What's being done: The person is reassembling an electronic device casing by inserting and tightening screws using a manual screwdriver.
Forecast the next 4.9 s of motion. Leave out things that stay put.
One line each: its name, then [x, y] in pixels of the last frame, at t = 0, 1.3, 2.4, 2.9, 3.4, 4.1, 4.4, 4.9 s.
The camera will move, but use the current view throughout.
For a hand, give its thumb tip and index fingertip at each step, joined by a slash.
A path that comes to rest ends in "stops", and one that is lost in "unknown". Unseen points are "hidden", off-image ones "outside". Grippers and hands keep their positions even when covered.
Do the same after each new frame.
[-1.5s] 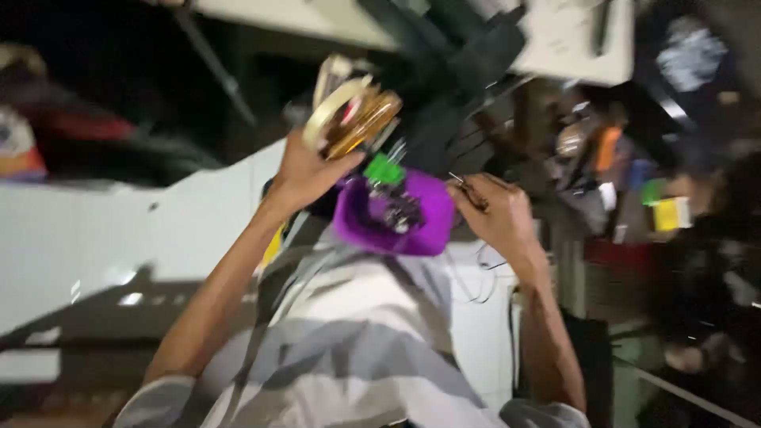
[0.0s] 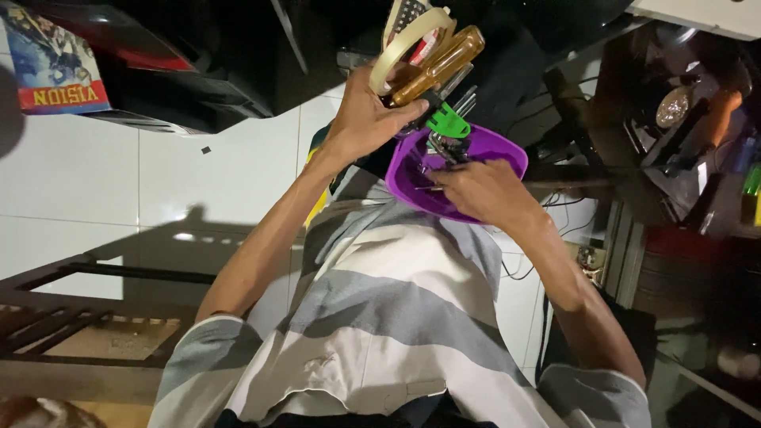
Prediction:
purple plastic tub: [457, 174] [457, 174] [457, 174] [457, 174] [457, 174] [457, 174] [457, 174] [461, 194]
bunch of hand tools with a tape roll: [428, 65] [430, 65] [437, 67] [438, 67] [438, 69] [439, 74] [440, 88] [463, 175]
screwdriver with stars-and-stripes handle: [405, 19] [408, 17] [420, 17] [420, 17] [421, 19] [428, 16] [432, 33] [480, 132]
left hand: [427, 102]/[417, 65] [429, 104]/[425, 71] [434, 105]/[429, 83] [431, 107]/[416, 68] [427, 112]/[402, 69] [444, 111]/[424, 93] [435, 115]/[425, 92] [433, 168]/[451, 155]
right hand: [447, 181]/[426, 174] [445, 178]/[446, 167] [445, 175]/[452, 181] [478, 180]/[470, 170] [691, 8]/[696, 6] outside [723, 77]/[646, 79] [520, 163]/[507, 171]

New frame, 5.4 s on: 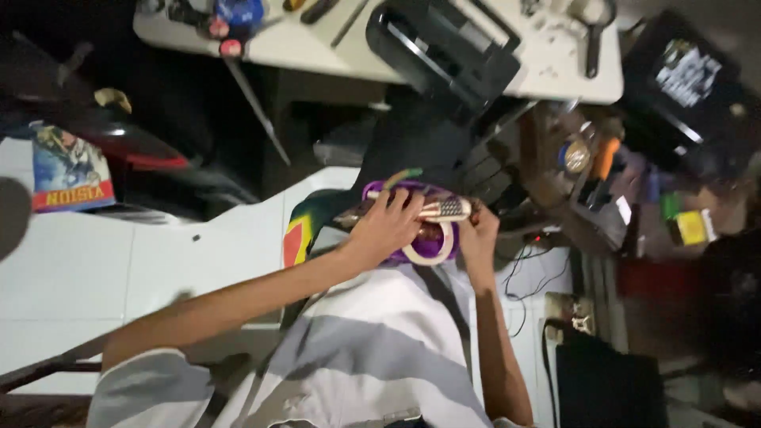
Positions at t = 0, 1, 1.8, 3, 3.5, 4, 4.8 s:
bunch of hand tools with a tape roll: [422, 228] [415, 238] [404, 229] [395, 241] [391, 240] [396, 243] [399, 242]
screwdriver with stars-and-stripes handle: [441, 209] [445, 225] [432, 214] [437, 222] [438, 216] [484, 230] [464, 177]
left hand: [409, 214]/[405, 222] [399, 219]/[396, 231] [398, 214]/[389, 212] [393, 214]/[410, 181] [373, 227]/[399, 177] [376, 232]/[408, 183] [380, 236]/[396, 197]
right hand: [456, 208]/[457, 215] [447, 236]/[451, 214] [426, 224]/[442, 211] [436, 234]/[443, 215] [436, 223]/[443, 205] [483, 236]/[488, 217] [440, 176]/[461, 157]

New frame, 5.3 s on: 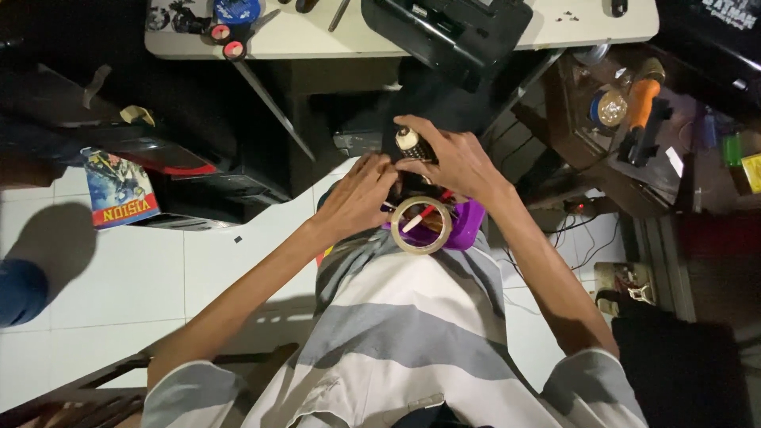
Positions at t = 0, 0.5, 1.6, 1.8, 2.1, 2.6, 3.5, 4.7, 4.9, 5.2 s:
purple plastic tub: [435, 213] [433, 206] [437, 204] [446, 192] [437, 180] [434, 200] [452, 196] outside stops
bunch of hand tools with a tape roll: [420, 220] [423, 222] outside stops
screwdriver with stars-and-stripes handle: [411, 145] [405, 167] stops
red and white pen: [427, 210] [427, 213] [482, 185] [482, 185] [470, 165] [425, 168] outside stops
left hand: [389, 210]/[397, 176] [399, 219]/[396, 184] [398, 218]/[390, 225] [404, 217]/[394, 226] [404, 206]/[386, 194] [394, 216]/[398, 194] [422, 230]/[415, 187] unknown
right hand: [400, 170]/[401, 124] [438, 217]/[450, 193] [470, 232]/[480, 201] [489, 217]/[492, 183] [485, 189]/[490, 179] [445, 186]/[458, 189] [497, 213]/[482, 220] outside outside outside

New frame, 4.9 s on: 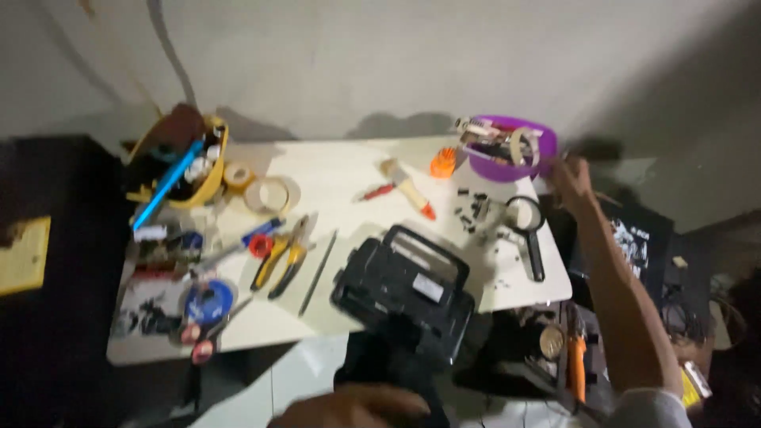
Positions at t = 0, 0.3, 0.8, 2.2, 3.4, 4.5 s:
black portable radio: [403, 294] [403, 294] [414, 292] [421, 295] [411, 299] [415, 297]
left hand: [315, 390]/[402, 373] [370, 262]/[378, 254] [382, 251]/[383, 242] [399, 247]/[397, 246] [408, 243]/[392, 249] [414, 247]/[405, 244]
right hand: [553, 155]/[550, 181] [538, 165]/[536, 181] [489, 212]/[476, 206] [410, 240]/[420, 244] [407, 231]/[420, 234] [434, 232]/[444, 236]

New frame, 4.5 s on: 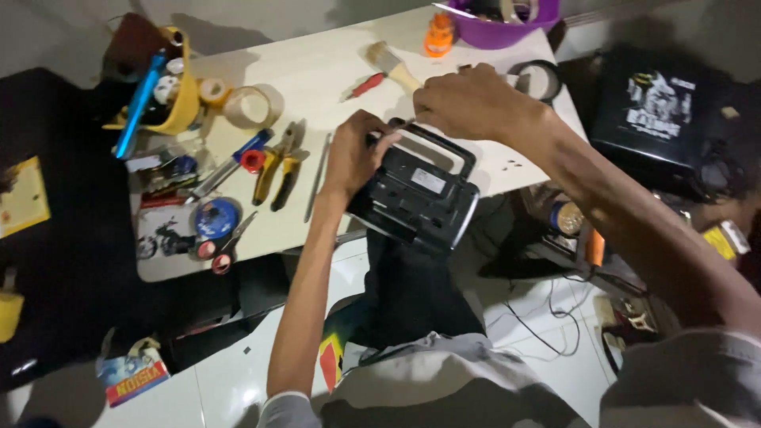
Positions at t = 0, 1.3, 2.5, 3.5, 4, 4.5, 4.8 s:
small brown-handled screwdriver: hidden [497, 122] [406, 110] [397, 116] [386, 127] stops
left hand: [400, 133]/[392, 133] [454, 147]/[450, 128] [371, 122]/[373, 117] [387, 135]/[376, 127] [386, 142]/[391, 143] stops
right hand: [418, 110]/[432, 115] [470, 132]/[473, 126] [413, 115]/[409, 111] [398, 119]/[402, 111] [397, 115]/[408, 119] [395, 114]/[403, 117] [390, 123]/[397, 126]

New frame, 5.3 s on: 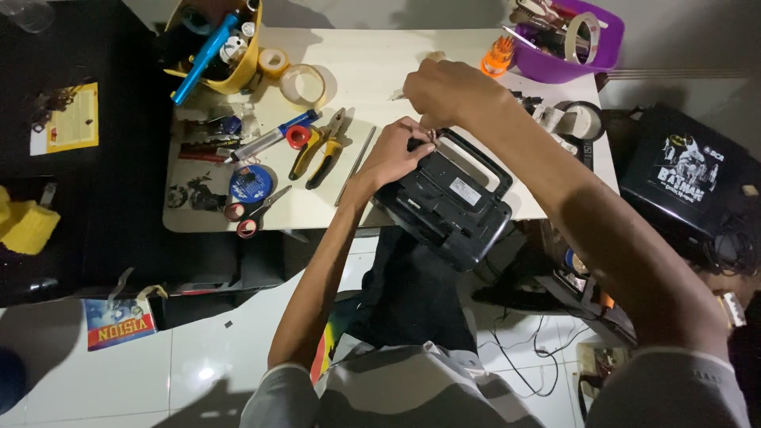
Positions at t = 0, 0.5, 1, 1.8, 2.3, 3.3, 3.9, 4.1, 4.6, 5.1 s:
black portable radio: [444, 200] [443, 202] [442, 199] [439, 201] [440, 200] [439, 201] [431, 201] [426, 200] [425, 198] [432, 200]
small brown-handled screwdriver: [433, 126] [423, 113] [440, 87] [468, 109] [458, 103] [452, 104] [464, 118] [516, 138] [535, 268] [511, 285]
left hand: [432, 146]/[432, 145] [434, 144]/[435, 146] [434, 132]/[425, 145] [436, 147]/[438, 144] [436, 146]/[442, 122] [440, 141]/[440, 122] [431, 142]/[437, 131] [435, 141]/[442, 134] [425, 135]/[434, 132] [325, 116]/[332, 137]
right hand: [435, 119]/[444, 115] [417, 121]/[411, 102] [428, 94]/[432, 52] [458, 111]/[477, 64] [448, 111]/[462, 60] [445, 110]/[452, 58] [448, 123]/[476, 76] [492, 143]/[544, 107] [529, 268]/[526, 246] [524, 275]/[506, 262]

